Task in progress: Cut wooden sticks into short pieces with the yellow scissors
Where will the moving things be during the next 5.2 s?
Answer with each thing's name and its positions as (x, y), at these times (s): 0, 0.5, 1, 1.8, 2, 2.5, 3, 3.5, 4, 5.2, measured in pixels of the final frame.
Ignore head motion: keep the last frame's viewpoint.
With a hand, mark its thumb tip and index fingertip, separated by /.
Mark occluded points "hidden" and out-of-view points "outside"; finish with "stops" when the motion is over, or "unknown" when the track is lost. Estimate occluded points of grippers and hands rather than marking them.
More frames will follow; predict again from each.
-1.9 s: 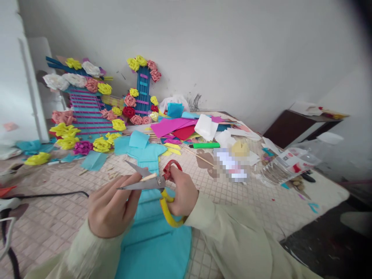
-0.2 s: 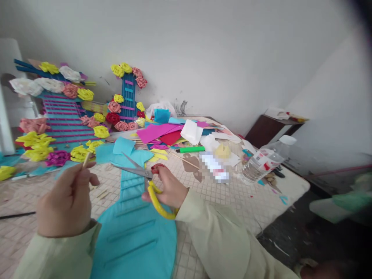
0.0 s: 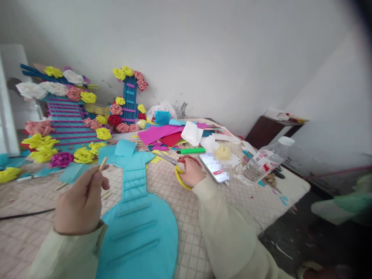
scissors with yellow and red handles: (176, 164) (180, 174) (180, 177) (180, 177) (180, 177) (180, 177) (180, 177) (180, 177) (176, 174) (158, 181)
long wooden stick: (101, 167) (120, 173) (98, 199) (102, 199) (103, 200) (84, 205) (120, 195) (117, 192) (83, 195) (109, 187)
left hand: (98, 175)/(106, 168) (116, 179)/(121, 182) (131, 186)/(137, 183) (126, 191)/(139, 182) (127, 191)/(140, 182) (118, 182)/(127, 176) (138, 188)/(140, 181) (133, 189)/(131, 191) (103, 190)/(101, 192) (116, 186)/(123, 178)
right hand: (176, 172)/(181, 162) (186, 174)/(184, 166) (138, 185)/(139, 176) (140, 185)/(148, 185) (143, 184)/(149, 185) (151, 173)/(154, 184) (143, 187)/(146, 200) (134, 201)/(133, 205) (178, 170)/(177, 172) (145, 219)/(157, 172)

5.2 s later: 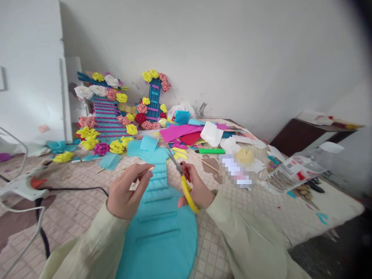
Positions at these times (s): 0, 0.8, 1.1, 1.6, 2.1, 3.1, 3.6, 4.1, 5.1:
scissors with yellow and red handles: (182, 174) (174, 181) (174, 181) (176, 183) (184, 179) (177, 182) stops
long wooden stick: (142, 174) (141, 177) (142, 177) (139, 178) (145, 178) (142, 179) (142, 180) (142, 180) (149, 182)
left hand: (148, 174)/(153, 167) (149, 178)/(159, 176) (150, 178)/(160, 177) (151, 180)/(162, 178) (153, 178)/(164, 172) (153, 178)/(163, 175) (153, 179)/(163, 177) (153, 181)/(163, 181) (158, 180)/(162, 181)
right hand: (169, 208)/(179, 167) (165, 207)/(176, 174) (165, 206)/(176, 176) (168, 201)/(181, 182) (170, 193)/(181, 179) (169, 198)/(180, 182) (170, 197)/(181, 182) (172, 196)/(183, 182) (167, 199)/(175, 182)

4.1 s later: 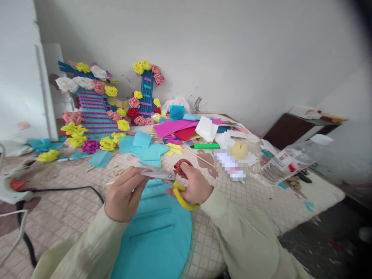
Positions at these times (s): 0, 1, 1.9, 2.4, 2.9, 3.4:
long wooden stick: (133, 177) (140, 179) (141, 181) (140, 182) (145, 183) (142, 182)
left hand: (145, 178)/(155, 178) (150, 177)/(155, 178) (147, 178)/(148, 185) (149, 179)/(150, 188) (152, 180)/(152, 192) (154, 178)/(157, 174)
right hand: (166, 192)/(177, 178) (161, 196)/(169, 178) (159, 199)/(167, 182) (159, 200)/(166, 182) (168, 197)/(168, 182) (170, 194)/(170, 179)

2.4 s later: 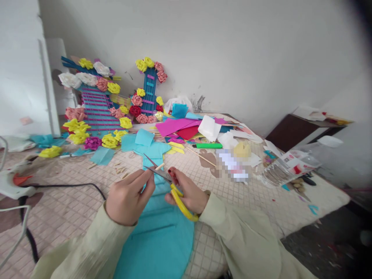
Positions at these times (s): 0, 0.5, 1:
left hand: (152, 177)/(153, 187) (156, 178)/(155, 190) (157, 177)/(160, 172)
right hand: (161, 199)/(168, 181) (170, 196)/(170, 181) (172, 193)/(173, 178)

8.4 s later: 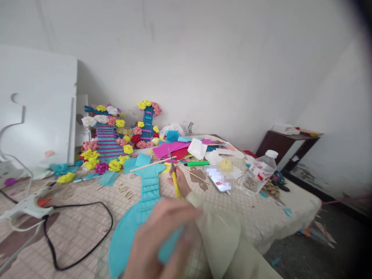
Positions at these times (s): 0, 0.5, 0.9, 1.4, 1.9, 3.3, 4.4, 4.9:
scissors with yellow and red handles: (173, 170) (162, 179) (162, 178) (163, 180) (166, 178) (169, 181) (168, 182) (163, 179)
long wooden stick: (153, 164) (137, 177) (137, 176) (137, 178) (144, 175) (153, 174) (149, 173) (132, 172)
left hand: (178, 207)/(189, 195) (149, 171)/(152, 175) (149, 172)/(150, 175) (153, 171)/(152, 176) (159, 172)/(161, 174) (161, 177)/(165, 178) (153, 173)/(161, 177) (146, 171)/(152, 173)
right hand: (166, 179)/(169, 173) (152, 188)/(158, 179) (152, 188)/(160, 181) (156, 192)/(162, 183) (161, 188)/(166, 178) (158, 191)/(165, 172) (162, 191)/(166, 180) (154, 194)/(157, 184)

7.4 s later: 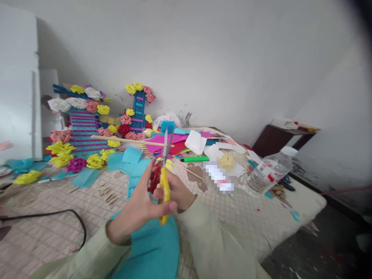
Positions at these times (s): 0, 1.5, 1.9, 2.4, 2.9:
scissors with yellow and red handles: (163, 168) (126, 184) (127, 185) (124, 181) (115, 181)
long wooden stick: (133, 141) (82, 172) (83, 173) (78, 172) (59, 173)
left hand: (172, 200)/(154, 159) (123, 224)/(134, 177) (123, 226)/(135, 178) (113, 221)/(124, 179) (106, 208)/(124, 174)
right hand: (151, 192)/(148, 173) (150, 203)/(133, 198) (147, 206)/(133, 194) (143, 196)/(140, 174) (115, 220)/(120, 182)

